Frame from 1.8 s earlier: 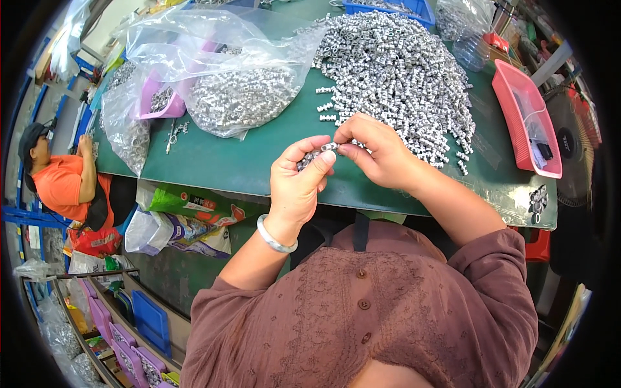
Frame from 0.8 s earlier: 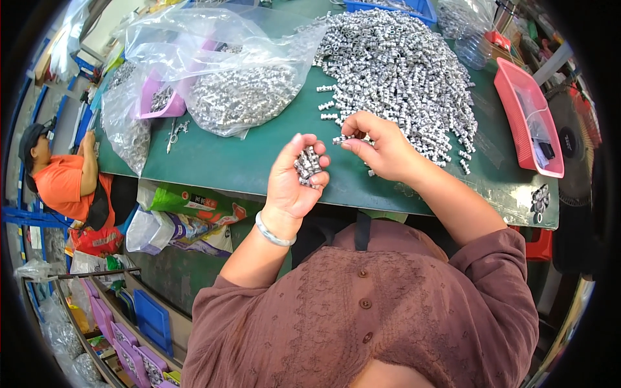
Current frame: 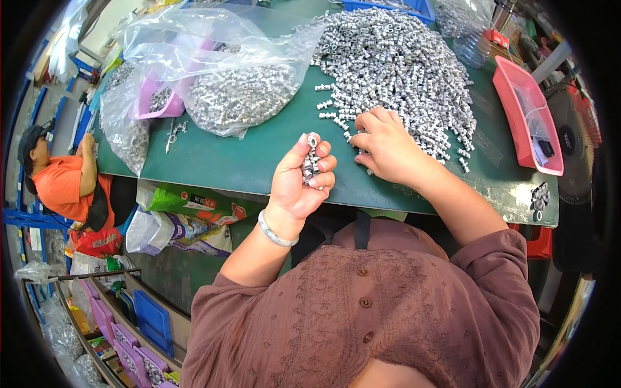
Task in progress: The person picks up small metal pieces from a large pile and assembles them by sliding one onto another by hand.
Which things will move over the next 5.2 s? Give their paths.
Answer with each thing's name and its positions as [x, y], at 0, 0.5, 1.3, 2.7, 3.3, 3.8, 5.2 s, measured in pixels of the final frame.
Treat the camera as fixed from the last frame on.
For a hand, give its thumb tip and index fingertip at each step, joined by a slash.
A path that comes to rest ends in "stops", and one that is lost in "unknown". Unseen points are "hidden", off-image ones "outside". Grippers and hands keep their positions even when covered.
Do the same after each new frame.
handful of small metal pieces: [310, 167] [306, 169] [315, 165] [311, 165] [316, 171] [313, 154] hidden
left hand: [302, 135]/[312, 141] [299, 142]/[306, 138] [345, 158]/[342, 145] [306, 140]/[316, 143] [321, 148]/[319, 138] [339, 148]/[332, 137] [228, 30]/[223, 26]
right hand: [361, 158]/[360, 146] [355, 155]/[352, 148] [352, 151]/[345, 151] [363, 133]/[361, 129] [346, 136]/[346, 131] [352, 135]/[350, 127] [364, 131]/[356, 120]

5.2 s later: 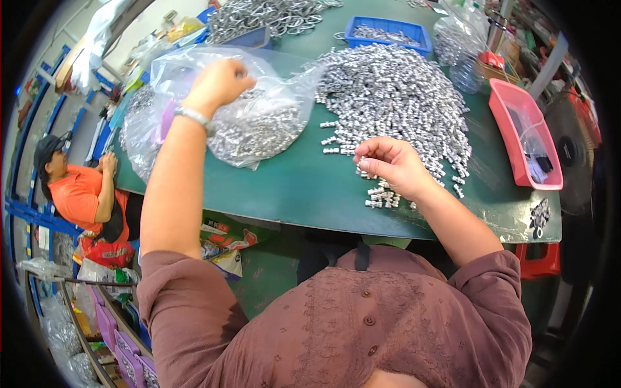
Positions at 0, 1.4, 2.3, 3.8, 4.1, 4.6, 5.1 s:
small silver metal piece: [363, 162] [355, 166] [338, 178] [360, 180] [364, 183] [367, 184] [367, 188]
left hand: [246, 69]/[242, 65] [345, 164]/[352, 164] [330, 174]/[338, 177] [345, 173]/[353, 177] [350, 175]/[359, 183] [358, 182]/[361, 181] [373, 193]/[364, 186]
right hand: [363, 163]/[357, 153] [388, 190]/[385, 179] [382, 206]/[380, 200] [386, 183]/[378, 181] [379, 187]/[373, 185] [374, 190]/[372, 188] [374, 192]/[368, 186]

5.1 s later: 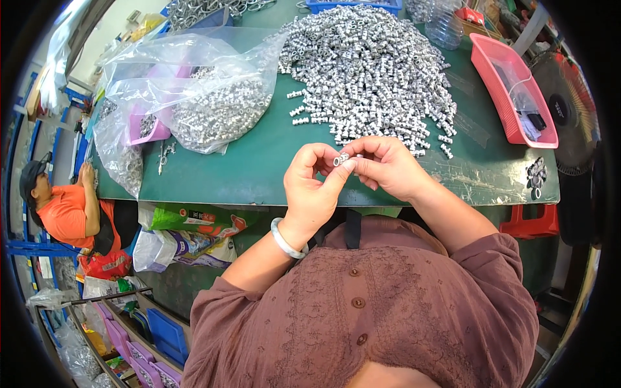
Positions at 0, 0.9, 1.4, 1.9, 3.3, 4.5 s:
handful of small metal pieces: hidden [325, 169] [323, 168] [320, 168] [321, 169] [332, 158]
small silver metal piece: hidden [353, 157] [334, 151] [323, 154] hidden hidden
left hand: [348, 164]/[336, 157] [352, 169]/[344, 159] [326, 154]/[334, 154] [312, 158]/[318, 153] [345, 165]/[339, 153] [321, 136]/[334, 140]
right hand: [349, 162]/[342, 157] [364, 155]/[352, 133] [367, 159]/[360, 139] [368, 157]/[364, 147] [352, 152]/[352, 150] [356, 139]/[353, 134]

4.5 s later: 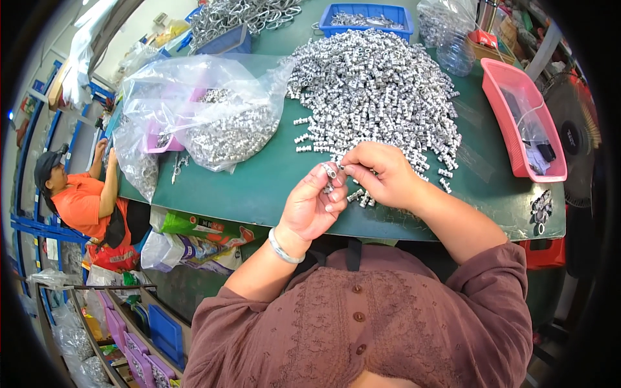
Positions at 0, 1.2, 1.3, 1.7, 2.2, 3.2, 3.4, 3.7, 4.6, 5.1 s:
handful of small metal pieces: [327, 188] [334, 200] [334, 200] [330, 194] [324, 193] [316, 189] [321, 189] [323, 198] [302, 197] [311, 188]
small silver metal piece: hidden [347, 166] [345, 168] [344, 167] [329, 168] hidden hidden hidden hidden hidden
left hand: [318, 166]/[330, 171] [333, 173]/[348, 179] [333, 173]/[348, 180] [326, 164]/[345, 176] [316, 165]/[329, 172] [334, 180]/[334, 179] [343, 181]/[340, 175] [324, 174]/[330, 172] [296, 179]/[301, 182] [324, 179]/[327, 170]
right hand: [351, 171]/[348, 166] [353, 159]/[346, 157] [350, 161]/[345, 161] [352, 162]/[347, 165] [355, 173]/[353, 163] [351, 179]/[344, 162] [350, 178]/[340, 155] [349, 182]/[340, 154] [345, 172]/[340, 164] [342, 181]/[342, 172]

